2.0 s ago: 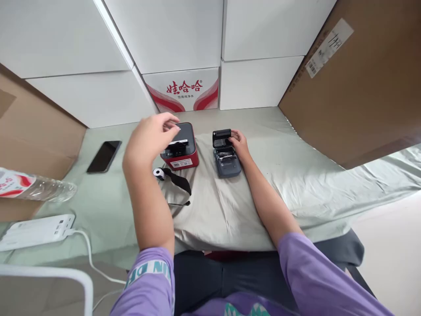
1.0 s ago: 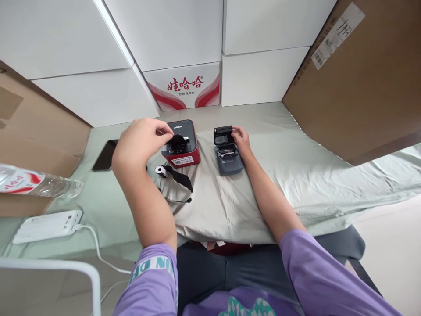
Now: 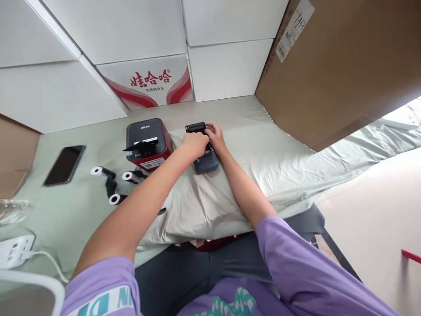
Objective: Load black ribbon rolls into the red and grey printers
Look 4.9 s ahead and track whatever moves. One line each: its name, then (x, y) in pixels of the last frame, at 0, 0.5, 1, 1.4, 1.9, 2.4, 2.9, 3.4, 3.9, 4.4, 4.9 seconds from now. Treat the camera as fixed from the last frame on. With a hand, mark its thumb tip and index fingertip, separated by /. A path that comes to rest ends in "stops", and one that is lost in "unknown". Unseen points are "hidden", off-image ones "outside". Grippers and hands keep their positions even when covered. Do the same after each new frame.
black ribbon roll with crinkled tail: (190, 142) (166, 126) (78, 194) (82, 192) stops
black ribbon roll with white core: (132, 177) (132, 177) (132, 177) (132, 177) (126, 174) (145, 160) (195, 138) (204, 141) (204, 145) (204, 150) hidden
left hand: (203, 149)/(205, 144) (174, 131)/(175, 117) (90, 188)/(83, 185) (117, 174)/(111, 165) (120, 180)/(130, 168) (137, 148)/(149, 134) (195, 143)/(194, 136) (203, 145)/(204, 140) (206, 146)/(204, 148) (216, 188)/(215, 176) (199, 248)/(202, 245)
right hand: (203, 128)/(205, 126) (206, 124)/(204, 127) (206, 124)/(205, 126) (206, 123)/(205, 126) (206, 121)/(206, 125) (207, 123)/(206, 125) (207, 121)/(206, 125) (208, 122)/(206, 125) (208, 123)/(205, 127) (207, 122)/(206, 130) (203, 149)/(198, 140)

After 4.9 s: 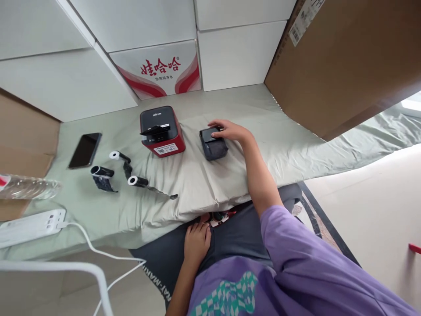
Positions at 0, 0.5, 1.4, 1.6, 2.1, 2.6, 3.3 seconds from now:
grey portable printer: (213, 143) (212, 143) (186, 158) stops
red printer with black lid: (162, 132) (162, 132) (154, 133) (156, 133) (138, 137) (124, 141) (124, 141)
black ribbon roll with glossy tail: hidden hidden hidden hidden (145, 129) (163, 124) (124, 146)
right hand: (212, 136)/(207, 128) (214, 139)/(209, 127) (142, 161)/(139, 150) (151, 156)/(142, 147) (118, 110)/(122, 114) (163, 131)/(161, 131) (124, 143)/(119, 141)

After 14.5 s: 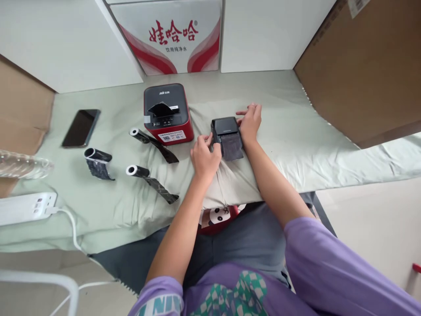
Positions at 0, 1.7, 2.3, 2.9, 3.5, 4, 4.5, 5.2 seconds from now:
grey portable printer: (226, 137) (231, 130) (231, 130) (231, 130) (231, 130) (231, 130) (231, 130) (235, 137)
black ribbon roll with white core: hidden (235, 117) (101, 123) hidden hidden (117, 135) stops
black ribbon roll with glossy tail: (140, 135) (140, 135) (140, 135) (136, 131) (165, 98) (227, 122) (228, 126) hidden
left hand: (214, 145)/(212, 138) (227, 123)/(225, 111) (110, 129)/(102, 125) (131, 137)/(136, 127) (166, 80)/(177, 76) (231, 125)/(232, 117) (227, 128)/(228, 122) (225, 129)/(227, 123)
right hand: (234, 102)/(239, 104) (252, 98)/(244, 106) (251, 97)/(243, 104) (251, 97)/(243, 104) (250, 97)/(244, 106) (249, 99)/(245, 105) stops

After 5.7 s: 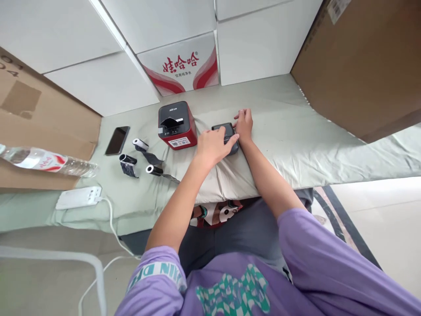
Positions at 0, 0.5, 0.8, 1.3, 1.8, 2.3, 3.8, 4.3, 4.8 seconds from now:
black ribbon roll with white core: hidden hidden hidden hidden hidden hidden hidden (169, 112) (140, 143)
left hand: (236, 135)/(225, 137) (210, 140)/(219, 129) (221, 137)/(221, 130) (217, 138)/(216, 128) (210, 143)/(214, 134) (209, 147)/(211, 133) (170, 120)/(177, 116) (166, 121)/(168, 111) (157, 135)/(148, 131)
right hand: (242, 108)/(237, 111) (228, 121)/(228, 120) (231, 132)/(227, 124) (230, 135)/(225, 127) (231, 134)/(228, 122) (229, 133)/(226, 127) (233, 123)/(232, 126) stops

